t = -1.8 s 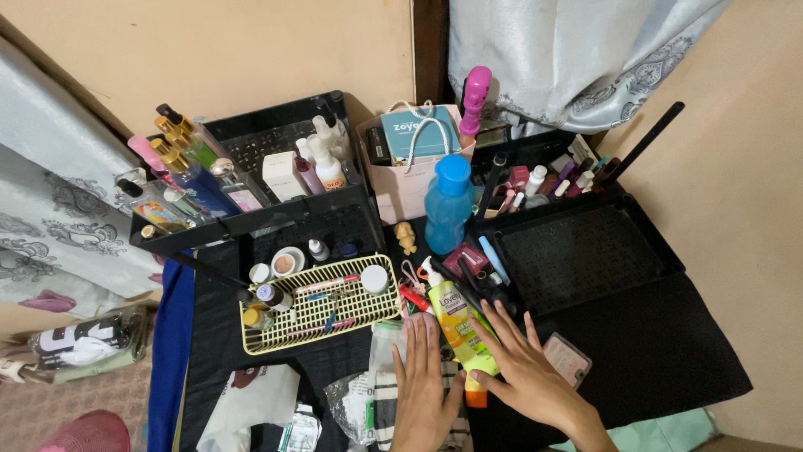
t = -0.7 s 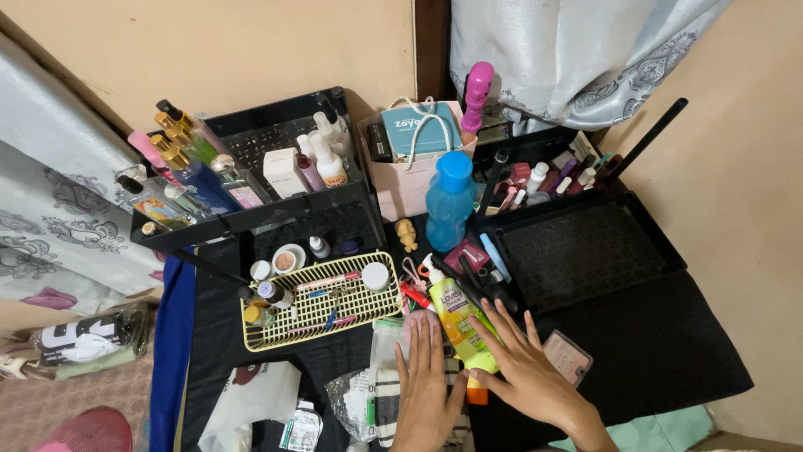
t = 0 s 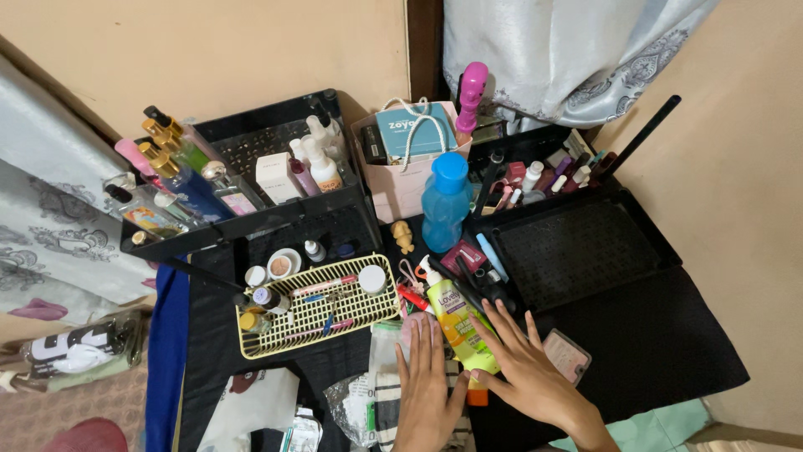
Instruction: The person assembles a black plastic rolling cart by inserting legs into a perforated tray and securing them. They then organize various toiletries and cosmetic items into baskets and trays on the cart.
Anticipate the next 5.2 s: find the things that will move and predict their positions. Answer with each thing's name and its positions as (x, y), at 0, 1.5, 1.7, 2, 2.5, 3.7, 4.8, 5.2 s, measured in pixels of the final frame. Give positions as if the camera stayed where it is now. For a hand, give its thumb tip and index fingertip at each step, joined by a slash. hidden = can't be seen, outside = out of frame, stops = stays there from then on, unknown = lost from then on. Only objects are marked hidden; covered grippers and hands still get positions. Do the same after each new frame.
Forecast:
black perforated tray: (578, 249) (578, 249) (578, 249) (578, 249) (594, 252) (649, 283) (629, 294) (631, 294)
left hand: (465, 377)/(429, 323) (526, 399)/(520, 352) (545, 369)/(526, 327) (544, 323)/(510, 299) (547, 324)/(522, 301) (574, 342)/(553, 323) (534, 292)/(531, 275) (543, 292)/(536, 276)
right hand: (471, 375)/(472, 312) (543, 399)/(550, 358) (590, 389)/(586, 352) (673, 336)/(666, 302) (655, 246)/(658, 231) (741, 287)/(733, 274) (721, 352)/(731, 342) (723, 350)/(730, 340)

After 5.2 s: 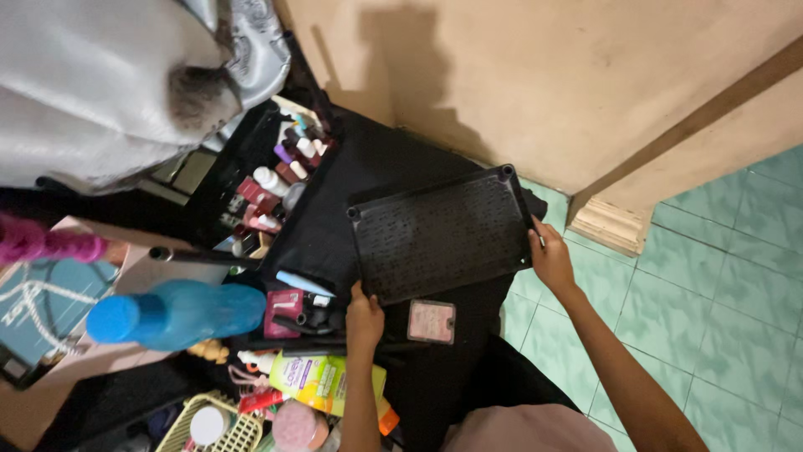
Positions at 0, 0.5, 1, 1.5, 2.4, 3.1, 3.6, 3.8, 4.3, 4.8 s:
black perforated tray: (440, 235) (436, 245) (448, 243) (448, 243) (448, 243) (436, 252) stops
black plastic tube leg: (337, 349) (337, 349) (348, 339) (360, 313) (610, 178) (548, 154) (538, 152) (546, 150) (543, 137) (548, 140)
left hand: (372, 298)/(359, 284) (367, 307)/(348, 289) (407, 387)/(399, 369) (426, 389)/(411, 372) (506, 257)/(500, 240) (505, 250)/(489, 205) stops
right hand: (531, 231)/(531, 215) (520, 241)/(531, 218) (405, 372)/(399, 353) (406, 376)/(400, 349) (553, 197)/(552, 218) (526, 170)/(524, 165) (518, 170)/(520, 161) (519, 170)/(523, 159) (508, 148)/(520, 164) (521, 133)/(531, 162)

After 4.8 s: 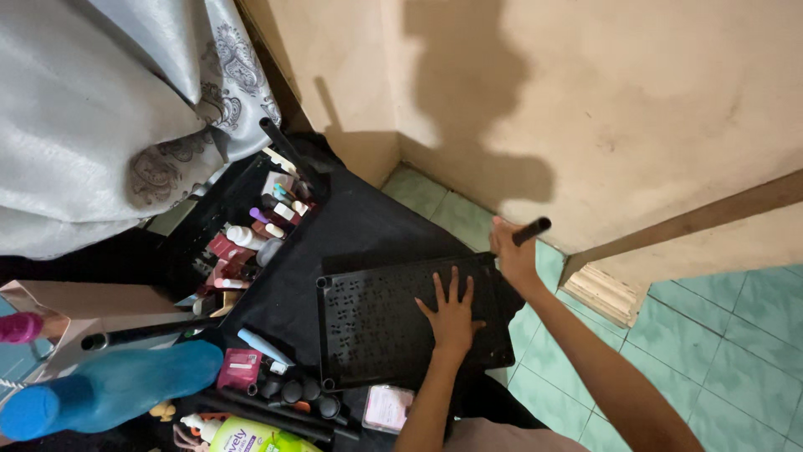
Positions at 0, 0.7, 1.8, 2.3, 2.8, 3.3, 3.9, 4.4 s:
black perforated tray: (414, 321) (410, 318) (411, 343) (411, 343) (411, 343) (411, 343) (406, 344) (415, 347)
black plastic tube leg: (519, 237) (495, 233) (475, 305) stops
black plastic tube leg: (286, 411) (286, 411) (257, 444) (265, 428) (258, 451) (336, 370) (363, 271) (328, 274)
left hand: (484, 327)/(469, 279) (481, 324)/(464, 276) outside outside outside (348, 445)/(338, 413) (306, 392)/(288, 369) (312, 386)/(303, 365)
right hand: (497, 219)/(505, 250) (477, 211)/(486, 240) outside outside outside outside/(341, 434) (335, 297)/(334, 309) (287, 277)/(314, 299)

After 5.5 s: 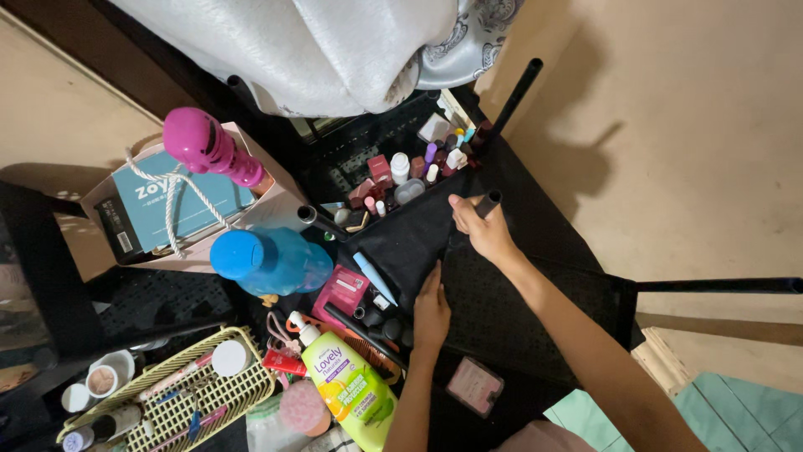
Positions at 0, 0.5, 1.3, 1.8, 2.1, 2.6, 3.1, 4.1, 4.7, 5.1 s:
black plastic tube leg: (478, 213) (476, 222) (476, 227) (466, 230) (473, 239) stops
black plastic tube leg: (364, 334) (364, 334) (364, 334) (364, 334) (364, 334) (379, 346) (393, 331) (513, 324) (467, 324) (453, 346)
left hand: (440, 284)/(438, 260) (441, 284)/(438, 259) (442, 286)/(440, 260) (440, 290)/(436, 266) (404, 336)/(401, 318) (426, 396)/(393, 372) (432, 394)/(411, 372) (438, 368)/(432, 351) (440, 357)/(422, 335) (441, 356)/(423, 335)
right hand: (454, 198)/(476, 226) (461, 199)/(471, 232) (457, 212)/(466, 238) (442, 222)/(453, 227) (456, 328)/(458, 320) (426, 399)/(425, 374) (443, 417)/(440, 390) (513, 299)/(524, 335) (443, 311)/(467, 335) (430, 335)/(454, 357)

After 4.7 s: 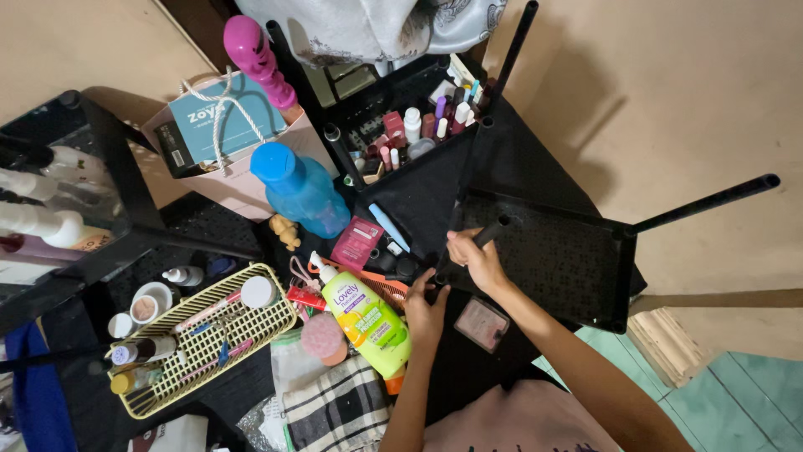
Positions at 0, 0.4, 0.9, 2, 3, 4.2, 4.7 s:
black plastic tube leg: (474, 247) (460, 266) (455, 264) (449, 273) (447, 280) (453, 272) (439, 267)
left hand: (448, 288)/(432, 269) (449, 287)/(433, 269) (448, 287)/(436, 268) (445, 289)/(437, 276) (442, 287)/(438, 276) (457, 281)/(448, 264) (460, 254)/(446, 275)
right hand: (453, 234)/(474, 257) (440, 257)/(462, 277) (434, 267)/(450, 283) (423, 264)/(424, 276) (431, 264)/(440, 284) (485, 298)/(490, 269) (610, 301)/(635, 292)

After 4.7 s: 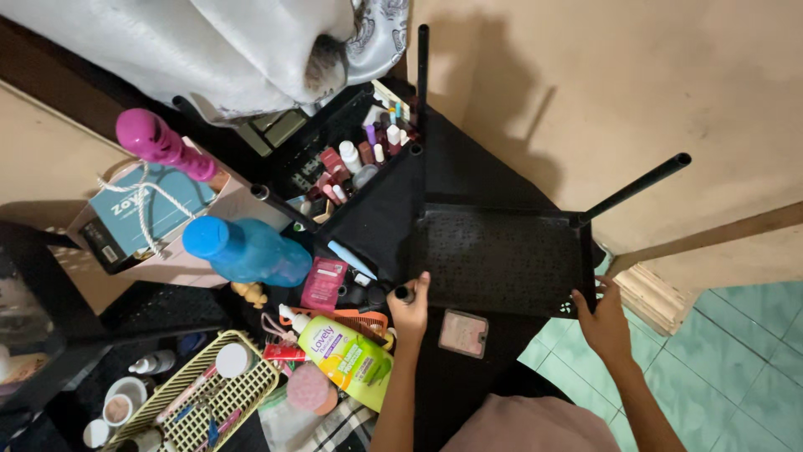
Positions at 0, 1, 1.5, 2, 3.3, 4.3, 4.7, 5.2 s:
black perforated tray: (502, 261) (509, 273) (498, 290) (498, 290) (498, 290) (498, 290) (487, 265) (479, 241)
black plastic tube leg: (404, 295) (424, 305) stops
black plastic tube leg: (422, 75) (422, 75) (422, 75) (458, 71) (465, 75) (525, 86) (592, 137) (702, 240)
left hand: (425, 275)/(416, 299) (402, 328)/(392, 289) (514, 242)/(506, 233) (427, 156)/(434, 158) (428, 143)/(436, 143) (499, 202)/(499, 198) (561, 317)/(557, 302) (559, 286)/(559, 282)
right hand: (577, 294)/(600, 281) (533, 255)/(544, 230) (500, 146)/(502, 125) (445, 91)/(444, 92) (440, 82)/(454, 106) (503, 128)/(493, 128) (561, 180)/(551, 180) (650, 229)/(658, 254)

